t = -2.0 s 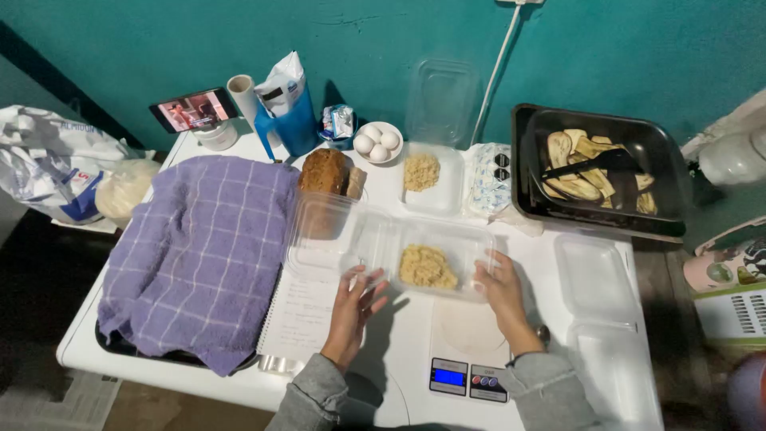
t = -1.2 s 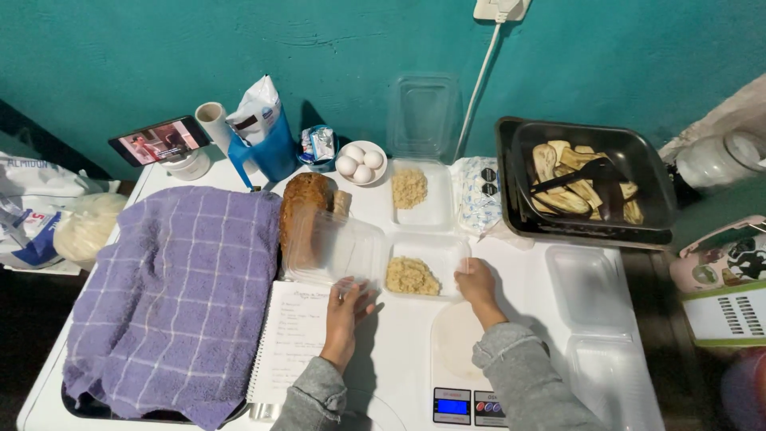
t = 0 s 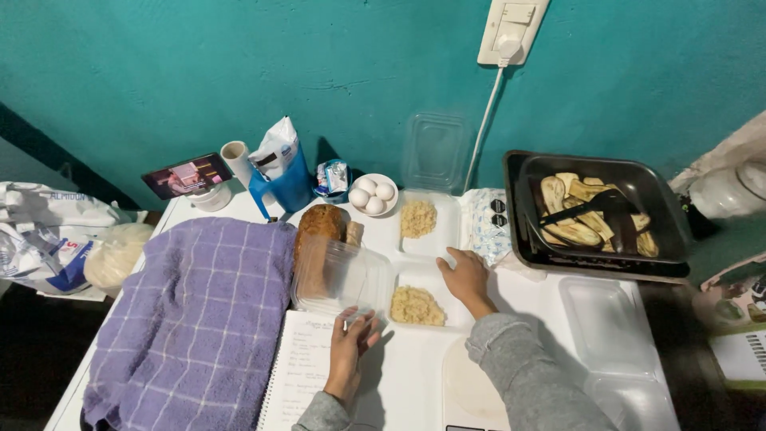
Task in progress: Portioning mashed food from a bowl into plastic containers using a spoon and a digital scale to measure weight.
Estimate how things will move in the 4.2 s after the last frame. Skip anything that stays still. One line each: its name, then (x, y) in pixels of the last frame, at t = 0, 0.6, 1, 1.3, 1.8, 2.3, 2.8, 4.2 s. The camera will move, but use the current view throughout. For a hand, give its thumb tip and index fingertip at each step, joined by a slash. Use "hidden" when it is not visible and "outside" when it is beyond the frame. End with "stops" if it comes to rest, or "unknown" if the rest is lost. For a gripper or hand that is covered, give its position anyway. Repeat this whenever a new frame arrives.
white digital kitchen scale: (472, 393) (472, 393) (472, 393) (472, 393) (472, 393) (472, 393) (472, 393) (524, 404)
left hand: (359, 319)/(357, 309) (361, 317)/(359, 307) (360, 322)/(355, 314) (352, 340)/(348, 331) (417, 400)/(409, 379) outside/(424, 412) outside/(418, 397) outside/(464, 406)
right hand: (439, 261)/(449, 249) (458, 276)/(468, 260) (468, 300)/(483, 282) (491, 315)/(507, 292) (531, 417)/(541, 391) outside outside outside

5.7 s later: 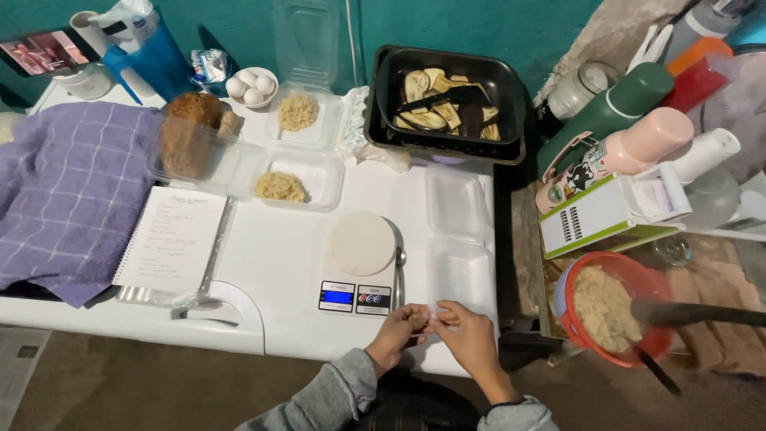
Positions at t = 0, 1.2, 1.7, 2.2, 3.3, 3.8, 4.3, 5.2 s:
clear hinged plastic container: (460, 239) (526, 228) (369, 258) (345, 237) (338, 238) stops
left hand: (425, 313)/(429, 313) (437, 317)/(429, 275) (306, 266)/(317, 238) (308, 254)/(311, 240) (303, 261)/(308, 253) (329, 305)/(313, 273) (315, 308)/(303, 282) (308, 291)/(309, 280)
right hand: (435, 322)/(440, 304) (581, 235)/(587, 227) (434, 317)/(419, 304) (412, 272)/(400, 261) (381, 291)/(394, 259) (392, 311)/(402, 289) (406, 287)/(409, 279) (398, 315)/(411, 309)

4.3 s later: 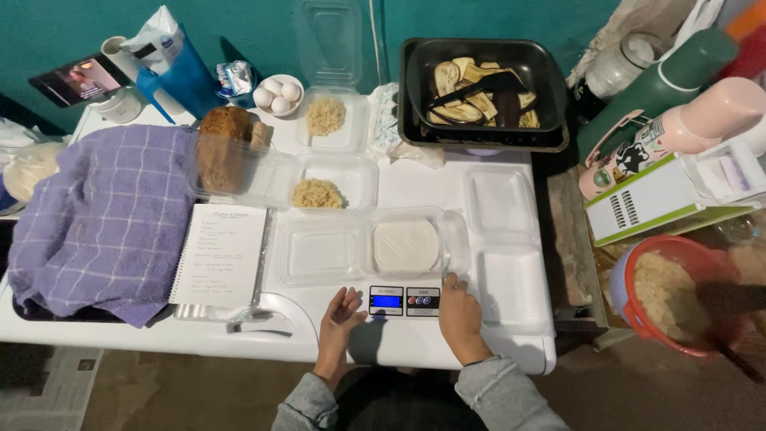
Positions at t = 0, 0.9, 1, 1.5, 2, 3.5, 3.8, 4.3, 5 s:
clear hinged plastic container: (379, 247) (379, 247) (379, 247) (379, 247) (388, 252) (619, 310) (629, 324) (640, 337) (660, 325)
black-handled metal utensil: (730, 357) hidden hidden hidden hidden (727, 324) (739, 323) (707, 313) (758, 322)
left hand: (361, 315)/(346, 289) (354, 299)/(352, 287) (356, 292)/(354, 283) (365, 273)/(362, 265) (351, 269)/(352, 270) (515, 314)/(521, 302) (525, 331)/(524, 309) (536, 342)/(523, 316) (572, 325)/(549, 290)
right hand: (451, 291)/(454, 283) (450, 322)/(462, 315) (452, 326)/(463, 319) (461, 347)/(470, 336) (508, 358)/(514, 344) (725, 336)/(721, 328) (744, 322)/(745, 313) (716, 312)/(703, 312) outside

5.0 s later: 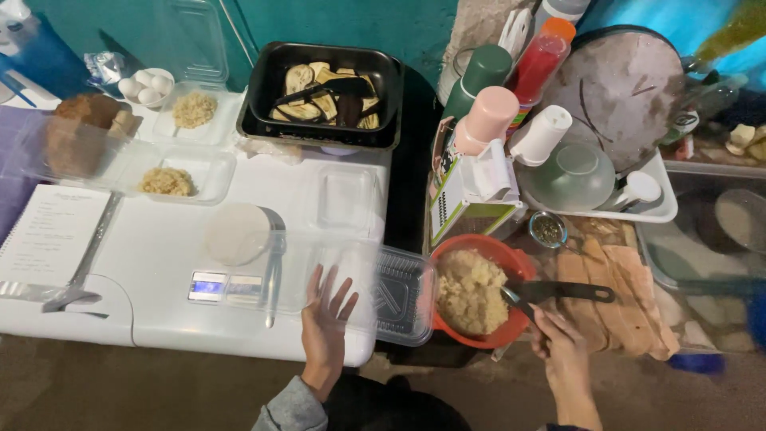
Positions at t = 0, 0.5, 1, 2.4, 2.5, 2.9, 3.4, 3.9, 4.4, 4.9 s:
clear hinged plastic container: (347, 287) (384, 274) (381, 275) (364, 277) (365, 276) (366, 276) (371, 273) (355, 272) (367, 274) (387, 276)
black-handled metal utensil: (517, 302) (422, 321) (409, 324) (504, 318) (505, 317) (503, 323) (496, 312) (492, 306) (514, 304) (428, 322)
left hand: (315, 296)/(320, 268) (356, 296)/(353, 260) (354, 300)/(349, 260) (340, 294)/(334, 266) (342, 295)/(335, 265) (342, 290)/(333, 267) (343, 290)/(335, 266) (334, 290)/(323, 265) (349, 290)/(345, 261) (367, 297)/(359, 261)
right hand: (541, 313)/(532, 308) (439, 347)/(444, 327) (427, 373)/(430, 347) (509, 328)/(512, 322) (511, 323)/(514, 318) (510, 323)/(510, 321) (511, 314)/(506, 315) (514, 316)/(507, 316) (546, 332)/(537, 319) (443, 361)/(449, 343)

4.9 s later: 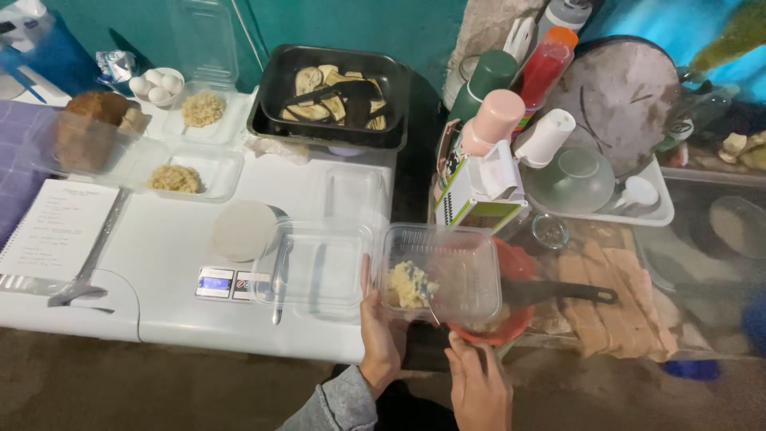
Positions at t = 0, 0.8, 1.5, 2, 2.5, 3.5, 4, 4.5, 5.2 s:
clear hinged plastic container: (395, 271) (395, 271) (402, 277) (405, 259) (406, 267) (404, 267) (399, 274) (415, 278) (414, 282)
black-handled metal utensil: (434, 315) (433, 321) (473, 311) (525, 330) (500, 319) (501, 317) (555, 306) (478, 313) (494, 320)
left hand: (376, 290)/(367, 256) (377, 292)/(372, 258) (380, 299)/(378, 265) (366, 282)/(371, 256) (381, 283)/(382, 257) (378, 288)/(377, 260) (369, 296)/(382, 271) (394, 297)/(420, 282) (386, 303)/(400, 278)
right hand: (449, 353)/(455, 335) (456, 351)/(458, 334) (493, 333)/(495, 327) (538, 339)/(541, 327) (507, 332)/(509, 320) (509, 317)/(502, 319) (577, 323)/(576, 308) (495, 342)/(494, 322) (517, 344)/(514, 329)

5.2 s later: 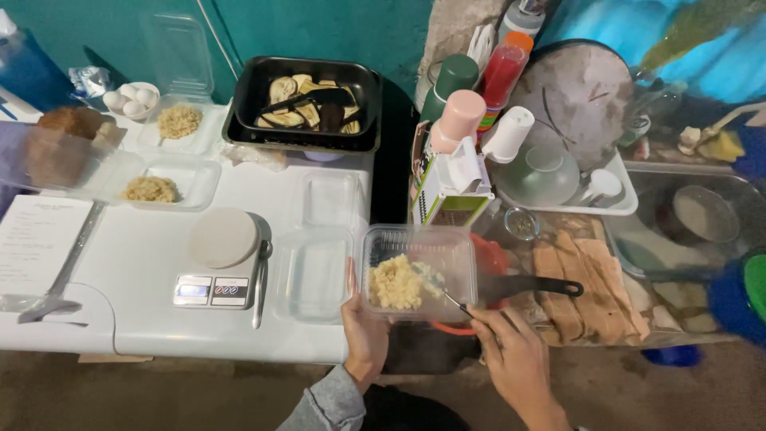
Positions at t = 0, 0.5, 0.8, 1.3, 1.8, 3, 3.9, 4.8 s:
clear hinged plastic container: (383, 274) (384, 276) (381, 280) (348, 278) (248, 258) (186, 225) (206, 226) (208, 226)
black-handled metal utensil: (455, 302) (443, 303) (439, 305) (403, 310) (295, 282) (220, 238) (214, 236) (226, 241)
left hand: (355, 295)/(371, 271) (361, 296)/(371, 268) (357, 302)/(356, 269) (329, 308)/(319, 272) (233, 285)/(227, 257) (162, 238)/(172, 223) (185, 242)/(199, 239) (188, 241)/(203, 236)
right hand: (476, 323)/(474, 310) (466, 317)/(461, 302) (467, 321)/(459, 306) (430, 331)/(423, 314) (315, 306)/(312, 288) (225, 249)/(230, 241) (219, 256)/(224, 240) (225, 244)/(233, 241)

